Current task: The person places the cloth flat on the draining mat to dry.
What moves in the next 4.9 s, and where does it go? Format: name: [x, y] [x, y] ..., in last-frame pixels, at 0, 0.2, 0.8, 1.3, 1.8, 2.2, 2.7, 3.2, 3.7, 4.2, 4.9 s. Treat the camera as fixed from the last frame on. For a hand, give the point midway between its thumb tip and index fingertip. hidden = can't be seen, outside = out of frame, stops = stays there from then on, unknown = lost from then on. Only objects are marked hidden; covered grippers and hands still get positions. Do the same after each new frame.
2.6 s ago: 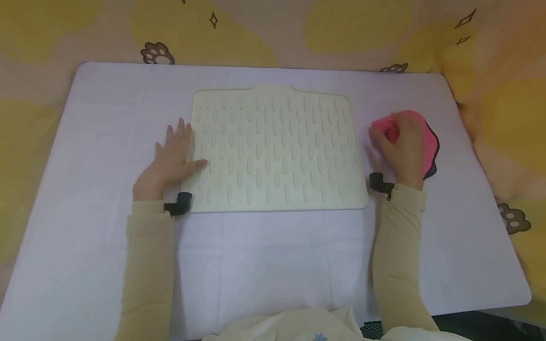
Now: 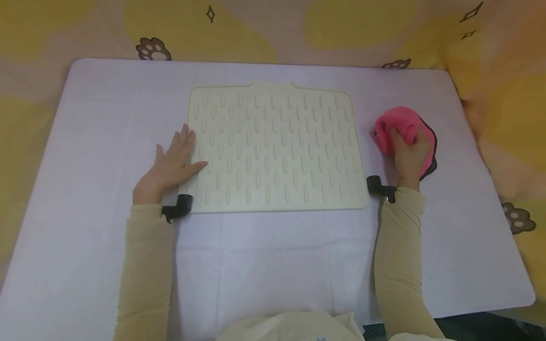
pink cloth with dark trim: [407, 138] [407, 138] [407, 137] [407, 137] [407, 137] [398, 134] [386, 128] [380, 125] [358, 125] [339, 126] [327, 128]
right hand: [398, 134] [398, 135] [398, 135] [398, 135] [398, 135] [393, 130] [386, 121] [379, 118] [358, 126] [337, 127] [323, 128]

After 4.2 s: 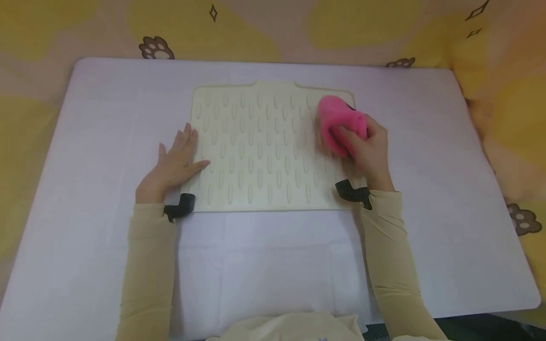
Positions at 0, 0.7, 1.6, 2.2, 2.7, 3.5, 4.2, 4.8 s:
pink cloth with dark trim: [341, 125] [329, 128] [320, 131] [311, 132] [292, 129] [271, 151] [269, 153] [268, 157]
right hand: [340, 126] [325, 127] [318, 130] [310, 128] [297, 112] [276, 143] [266, 166] [272, 152]

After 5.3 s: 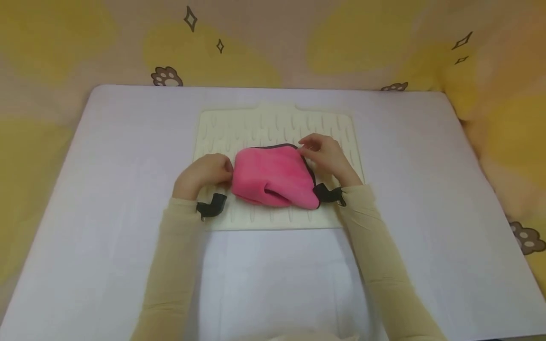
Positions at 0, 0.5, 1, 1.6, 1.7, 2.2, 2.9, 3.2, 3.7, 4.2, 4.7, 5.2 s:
pink cloth with dark trim: [272, 176] [274, 175] [274, 175] [274, 166] [274, 166] [275, 160] [282, 158] [280, 157] [279, 158] [283, 159] [280, 158] [276, 159]
left hand: [227, 176] [241, 166] [245, 168] [232, 155] [230, 152] [233, 144] [236, 151] [229, 141] [221, 136] [235, 154] [228, 148] [220, 140]
right hand: [295, 148] [294, 154] [295, 158] [305, 147] [306, 145] [313, 138] [328, 130] [328, 131] [328, 131] [329, 131] [328, 130] [312, 137]

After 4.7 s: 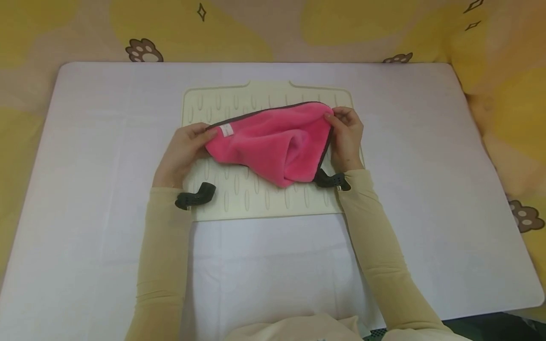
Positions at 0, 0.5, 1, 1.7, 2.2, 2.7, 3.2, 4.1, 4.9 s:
pink cloth with dark trim: [274, 143] [269, 143] [273, 141] [256, 139] [258, 138] [258, 137] [260, 138] [266, 130] [266, 129]
left hand: [216, 133] [207, 124] [212, 132] [185, 112] [184, 109] [183, 110] [186, 114] [200, 99] [206, 94]
right hand: [326, 111] [308, 118] [317, 114] [308, 123] [314, 118] [314, 117] [315, 117] [325, 104] [324, 104]

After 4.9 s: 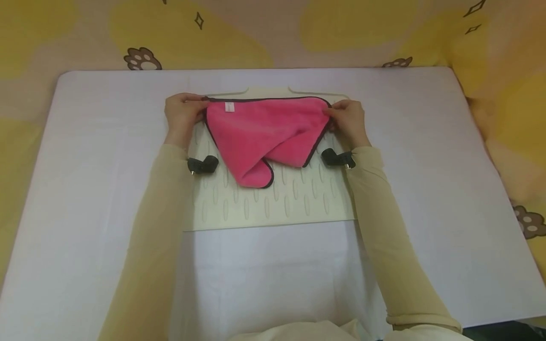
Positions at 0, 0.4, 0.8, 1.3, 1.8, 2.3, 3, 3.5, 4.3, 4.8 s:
left hand: [204, 101] [201, 102] [202, 142] [224, 174] [228, 172] [231, 169] [219, 161] [214, 158] [222, 183] [213, 172]
right hand: [323, 110] [323, 113] [322, 137] [305, 163] [299, 166] [301, 166] [309, 160] [320, 157] [317, 154] [322, 154]

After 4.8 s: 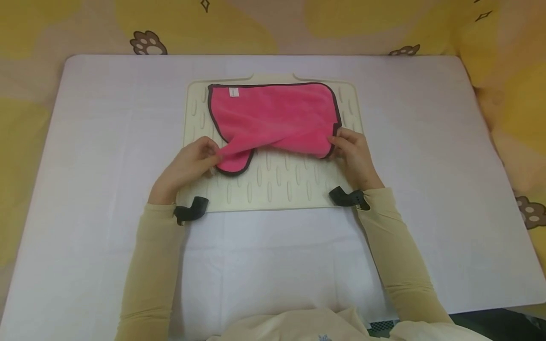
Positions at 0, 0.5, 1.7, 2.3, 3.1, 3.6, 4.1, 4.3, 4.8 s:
pink cloth with dark trim: [272, 122] [272, 121] [276, 136] [279, 142] [276, 144] stops
left hand: [217, 157] [217, 154] [208, 163] [208, 182] [200, 173] [200, 176] [203, 168] [204, 154] [202, 149]
right hand: [326, 141] [330, 140] [338, 151] [344, 159] [343, 168] [342, 171] [339, 153] [338, 145] [336, 138]

